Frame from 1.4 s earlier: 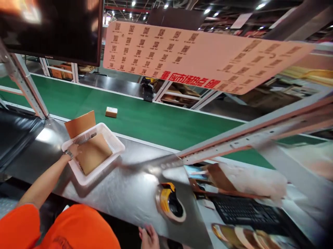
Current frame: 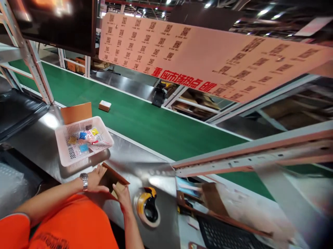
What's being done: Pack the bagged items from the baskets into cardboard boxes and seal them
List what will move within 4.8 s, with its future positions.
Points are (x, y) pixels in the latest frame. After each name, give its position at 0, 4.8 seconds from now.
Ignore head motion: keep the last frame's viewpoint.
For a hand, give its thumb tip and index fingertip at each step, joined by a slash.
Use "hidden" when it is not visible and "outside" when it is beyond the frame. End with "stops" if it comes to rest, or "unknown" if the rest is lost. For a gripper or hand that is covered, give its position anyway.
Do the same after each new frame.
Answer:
left hand: (106, 193)/(105, 171) (108, 175)/(109, 167)
right hand: (113, 183)/(117, 177) (128, 192)/(131, 188)

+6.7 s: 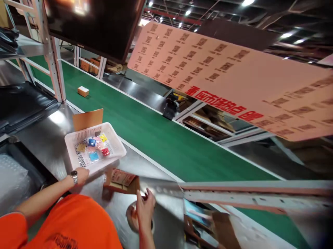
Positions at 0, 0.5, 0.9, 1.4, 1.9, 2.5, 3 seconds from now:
white plastic basket: (95, 149) (97, 152) (98, 155) (100, 158) (98, 158) stops
bunch of colorful bagged items: (94, 147) (92, 152) (90, 156) (88, 162) (87, 166) (113, 166) (126, 185)

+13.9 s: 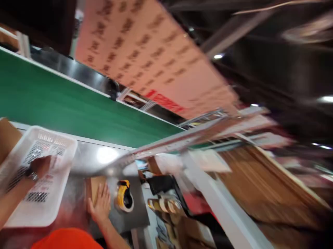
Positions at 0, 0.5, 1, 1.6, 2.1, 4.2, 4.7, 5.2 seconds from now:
white shipping label: hidden (101, 200) (118, 234) outside outside (112, 225) (105, 205) (100, 191)
right hand: (91, 198)/(101, 184) (105, 207)/(95, 201) outside/(116, 244) outside outside (118, 228)/(115, 226) unknown

